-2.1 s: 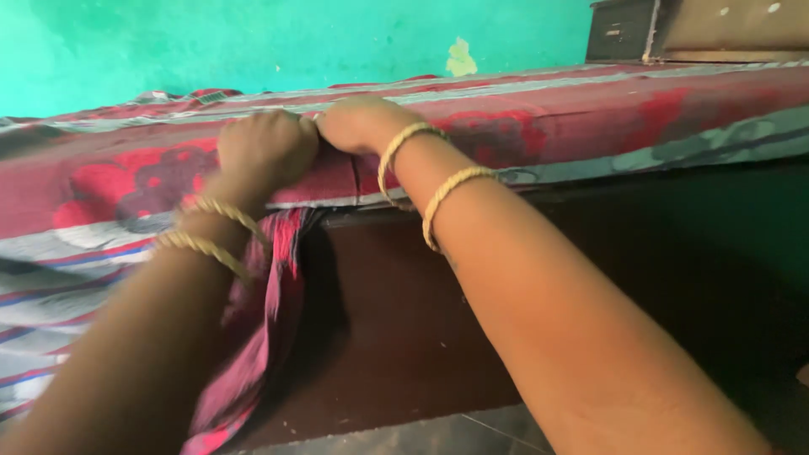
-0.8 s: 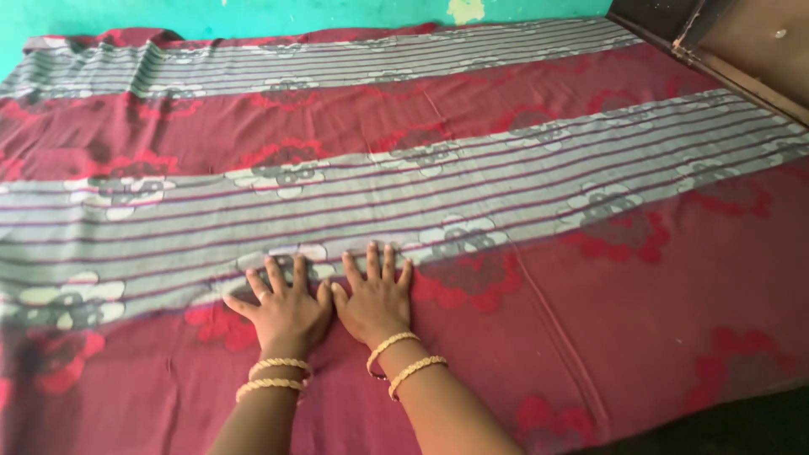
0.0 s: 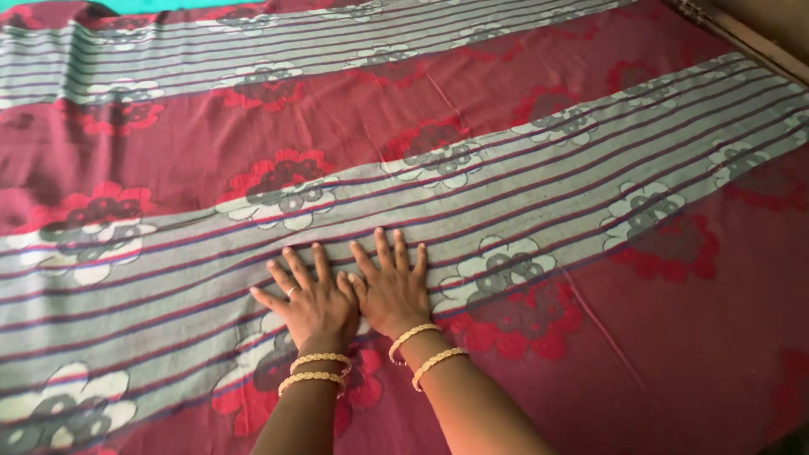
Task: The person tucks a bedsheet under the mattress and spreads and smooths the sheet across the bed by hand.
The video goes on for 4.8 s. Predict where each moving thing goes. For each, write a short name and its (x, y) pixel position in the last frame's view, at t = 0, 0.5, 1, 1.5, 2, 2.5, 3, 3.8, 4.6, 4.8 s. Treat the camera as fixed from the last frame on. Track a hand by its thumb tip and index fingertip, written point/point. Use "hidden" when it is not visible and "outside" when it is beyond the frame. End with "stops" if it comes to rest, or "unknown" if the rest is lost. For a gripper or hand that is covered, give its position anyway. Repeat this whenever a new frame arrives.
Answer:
maroon and grey striped floral bedsheet: (398, 215) (397, 198) (384, 201) (376, 190) (383, 195) (382, 205) (382, 203) (393, 195) (423, 197) (423, 197)
left hand: (340, 274)/(313, 243) (335, 251)/(314, 220) (332, 245)/(307, 215) (332, 247)/(307, 217) (327, 244)/(306, 215) (310, 190)/(297, 162) (306, 192)/(294, 164) (305, 214)/(293, 187) (301, 197)/(307, 166) (291, 192)/(306, 179)
right hand: (352, 275)/(355, 239) (342, 247)/(342, 214) (338, 244)/(335, 212) (333, 239)/(330, 206) (330, 238)/(327, 205) (315, 190)/(308, 162) (310, 188)/(304, 160) (316, 214)/(309, 183) (309, 187)/(288, 142) (308, 172)/(299, 149)

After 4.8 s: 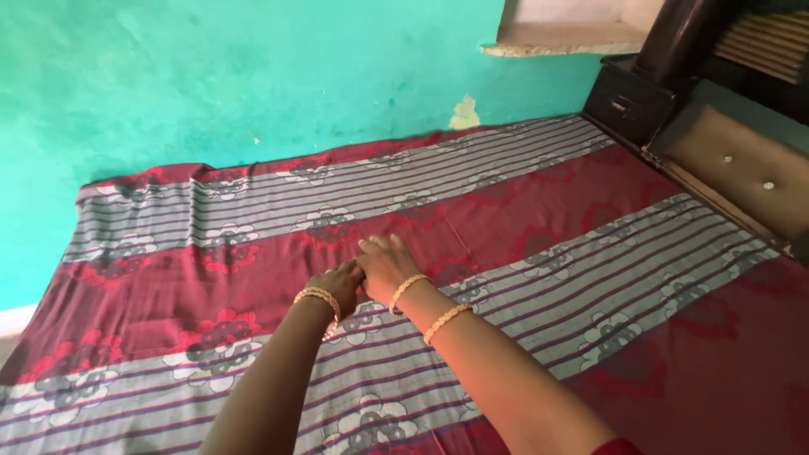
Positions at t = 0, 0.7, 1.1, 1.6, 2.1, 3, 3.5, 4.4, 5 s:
maroon and grey striped floral bedsheet: (449, 278) (449, 278) (449, 278) (449, 278) (449, 278) (449, 278) (449, 278) (400, 337) (442, 355)
left hand: (351, 291)/(360, 281) (300, 316)/(321, 294) (260, 343)/(286, 313) (224, 353)/(268, 315) (204, 352)/(253, 312) (197, 375)/(240, 362) (237, 420)/(285, 415) outside/(342, 424) (369, 420)/(393, 382)
right hand: (365, 279)/(359, 263) (318, 296)/(326, 288) (281, 319)/(292, 304) (257, 318)/(274, 300) (248, 314)/(252, 302) (234, 373)/(244, 371) (275, 431)/(281, 422) (310, 451)/(351, 434) (387, 412)/(433, 416)

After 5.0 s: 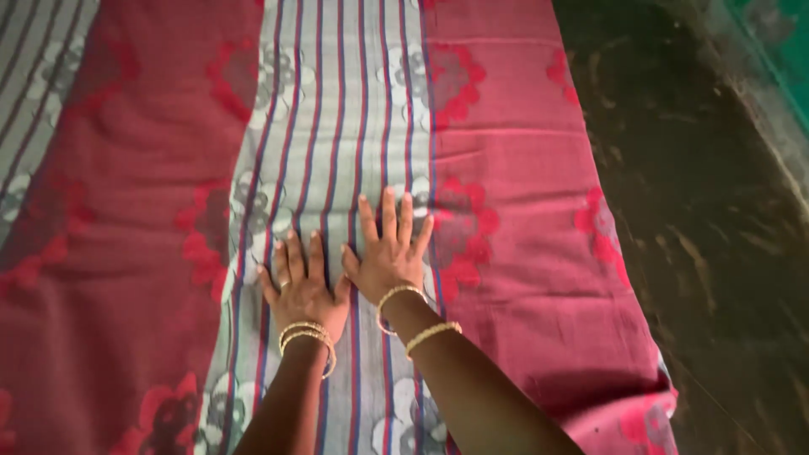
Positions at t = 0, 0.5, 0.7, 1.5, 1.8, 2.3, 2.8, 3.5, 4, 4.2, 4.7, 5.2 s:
maroon and grey striped floral bedsheet: (291, 196) (290, 146) (280, 139) (269, 161) (271, 164) (275, 187) (278, 202) (293, 206) (292, 216) (298, 218) (303, 208) (296, 218)
left hand: (344, 272)/(312, 233) (329, 246)/(323, 239) (320, 249)/(314, 242) (288, 290)/(285, 284) (200, 300)/(200, 274) (185, 300)/(182, 290) (169, 289)/(171, 282) (87, 283)/(89, 267) (58, 317)/(60, 312) (43, 314)/(46, 295) outside outside
right hand: (344, 247)/(366, 195) (353, 223)/(359, 220) (343, 233)/(348, 225) (311, 291)/(304, 270) (220, 314)/(228, 276) (221, 297)/(218, 286) (208, 291)/(211, 284) (157, 303)/(156, 288) (177, 312)/(173, 304) (128, 323)/(137, 299) (132, 311)/(125, 309) (41, 403)/(55, 373)

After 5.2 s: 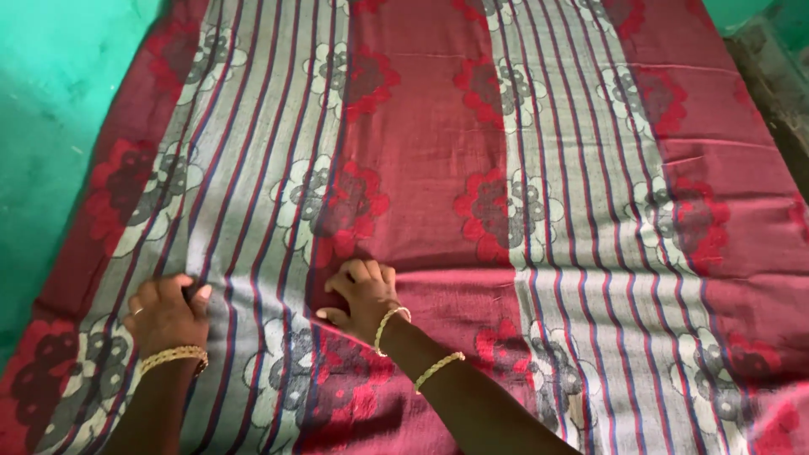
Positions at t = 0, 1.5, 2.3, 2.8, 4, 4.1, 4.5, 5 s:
maroon and grey striped floral bedsheet: (442, 209) (444, 198) (432, 209) (439, 217) (429, 199) (429, 195) (437, 192) (436, 190)
left hand: (207, 287)/(185, 283) (85, 348)/(68, 362) (182, 269)/(171, 269) (178, 272)/(163, 264) (368, 250)/(350, 234) (383, 266)/(369, 248) (370, 273)/(374, 261) (451, 266)/(446, 251)
right hand: (324, 310)/(332, 288) (314, 321)/(315, 321) (316, 276)/(313, 271) (304, 280)/(306, 270) (397, 262)/(403, 230) (413, 260)/(415, 238) (416, 269)/(418, 259) (487, 261)/(489, 242)

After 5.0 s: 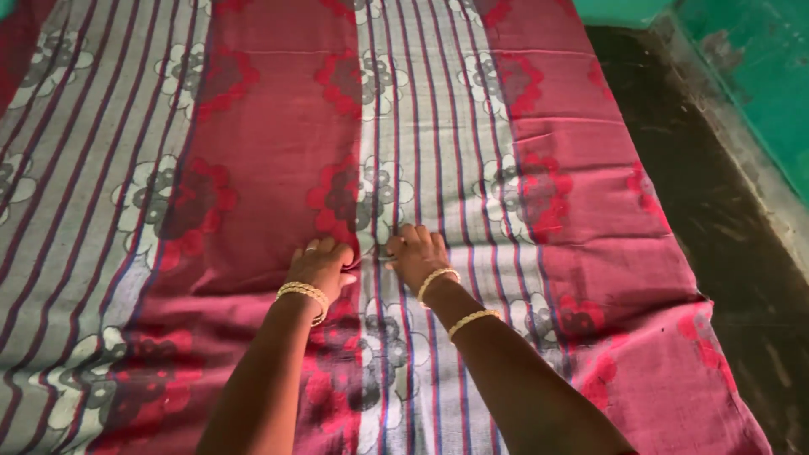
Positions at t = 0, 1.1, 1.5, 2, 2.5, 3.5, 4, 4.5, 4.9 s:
maroon and grey striped floral bedsheet: (329, 202) (351, 229) (357, 219) (370, 209) (391, 222) (395, 218) (432, 215) (434, 206) (428, 198)
left hand: (353, 276)/(347, 262) (362, 286)/(368, 278) (424, 286)/(417, 265) (440, 273)/(430, 263) (494, 265)/(489, 256) (489, 265)/(480, 258) (491, 236)/(482, 236) (489, 209)/(485, 203) (496, 218)/(492, 203)
right hand: (388, 267)/(389, 248) (395, 267)/(395, 269) (435, 274)/(437, 253) (460, 271)/(461, 262) (508, 244)/(506, 237) (502, 252)/(495, 243) (511, 237)/(508, 234) (515, 204)/(517, 203) (510, 220)/(517, 208)

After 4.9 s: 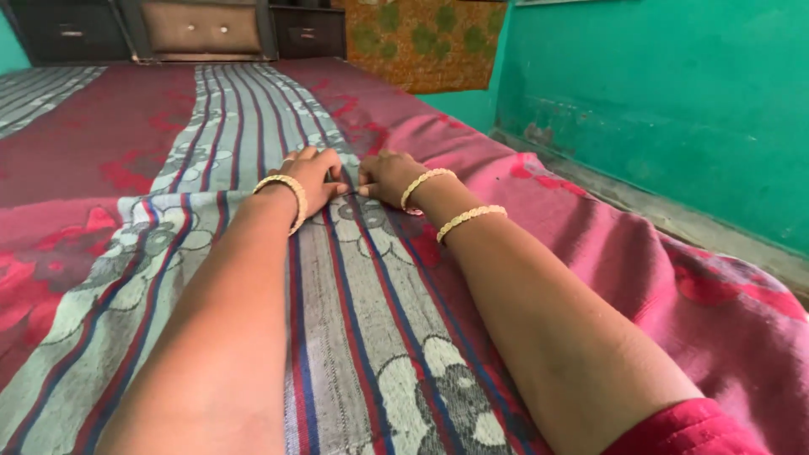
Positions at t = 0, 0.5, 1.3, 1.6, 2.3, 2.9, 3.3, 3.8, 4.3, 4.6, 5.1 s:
maroon and grey striped floral bedsheet: (253, 183) (277, 186) (233, 205) (241, 212) (236, 204) (234, 206) (253, 204) (287, 207) (273, 211) (274, 205) (268, 195)
left hand: (341, 191)/(332, 178) (345, 190)/(338, 188) (348, 210)/(324, 195) (343, 207)/(324, 194) (329, 214)/(328, 199) (351, 216)/(339, 208) (361, 220)/(356, 200) (451, 224)/(431, 209) (451, 220)/(435, 205) (465, 206)/(437, 194) (482, 191)/(466, 174)
right hand: (361, 194)/(367, 184) (370, 203)/(374, 198) (347, 195)/(350, 188) (355, 189)/(350, 188) (349, 197)/(355, 192) (362, 197)/(366, 198) (376, 213)/(372, 201) (466, 203)/(472, 192) (477, 185)/(480, 181) (485, 186)/(495, 176) (490, 170)/(519, 162)

